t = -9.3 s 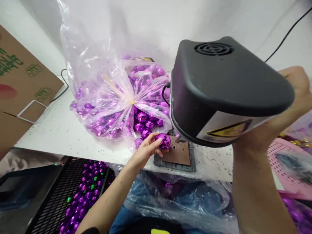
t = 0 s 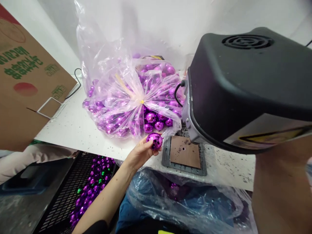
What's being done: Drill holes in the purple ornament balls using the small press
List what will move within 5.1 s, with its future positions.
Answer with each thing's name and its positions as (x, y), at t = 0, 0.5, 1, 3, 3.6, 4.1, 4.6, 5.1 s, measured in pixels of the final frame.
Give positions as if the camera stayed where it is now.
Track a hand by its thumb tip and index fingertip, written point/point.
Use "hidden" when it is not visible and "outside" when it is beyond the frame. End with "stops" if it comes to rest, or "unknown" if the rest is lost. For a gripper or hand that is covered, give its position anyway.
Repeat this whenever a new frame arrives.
purple ornament ball: (155, 141) (175, 144) (183, 146) (187, 147) (175, 175) hidden hidden hidden
red-handled press lever: hidden hidden hidden (240, 166) (279, 135) outside outside outside
left hand: (154, 139)/(160, 134) (180, 145)/(177, 138) (189, 151)/(186, 141) (192, 153)/(189, 143) (183, 189)/(182, 163) (154, 123)/(156, 113) (177, 144)/(176, 141) (183, 151)/(181, 139)

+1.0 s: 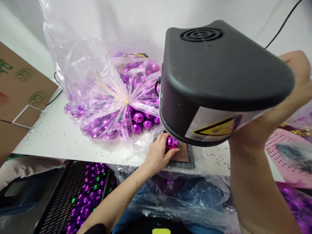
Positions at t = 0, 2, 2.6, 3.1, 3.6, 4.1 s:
purple ornament ball: (171, 143) (175, 144) (164, 172) hidden hidden hidden
purple ornament ball: hidden hidden hidden hidden (160, 145) (166, 142)
red-handled press lever: hidden (217, 157) (244, 124) (285, 75) (279, 79) (284, 75)
left hand: (177, 147)/(173, 138) (180, 149)/(177, 139) (172, 185)/(169, 159) (141, 123)/(143, 113) (162, 142)/(163, 138) (171, 148)/(168, 136)

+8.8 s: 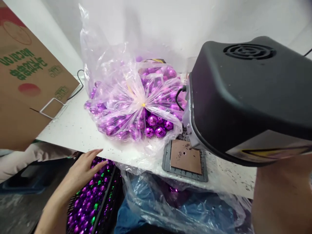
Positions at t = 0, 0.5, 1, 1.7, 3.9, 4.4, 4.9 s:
purple ornament ball: (160, 132) (159, 130) (175, 150) (187, 152) (187, 152) (183, 168) hidden
left hand: (109, 159)/(108, 151) (161, 135)/(163, 125) (175, 146)/(176, 144) (195, 159)/(191, 146) (194, 159)/(191, 146) (187, 174)/(190, 158) (157, 131)/(163, 125)

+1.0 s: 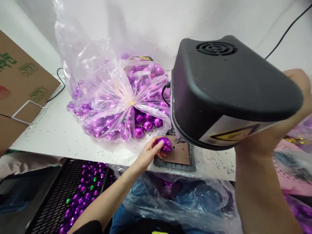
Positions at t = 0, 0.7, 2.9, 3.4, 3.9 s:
purple ornament ball: (165, 145) (176, 146) (177, 146) (173, 161) hidden
left hand: (164, 141)/(166, 139) (184, 152)/(180, 140) (183, 152)/(180, 140) (177, 167)/(179, 151) (148, 128)/(153, 122)

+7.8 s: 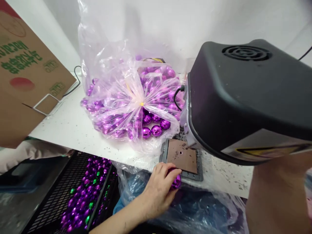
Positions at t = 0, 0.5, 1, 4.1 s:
purple ornament ball: (156, 131) (157, 129) (173, 148) (184, 152)
left hand: (178, 191)/(183, 170) (159, 131)/(160, 126) (171, 146)/(173, 141) (189, 157)/(187, 149)

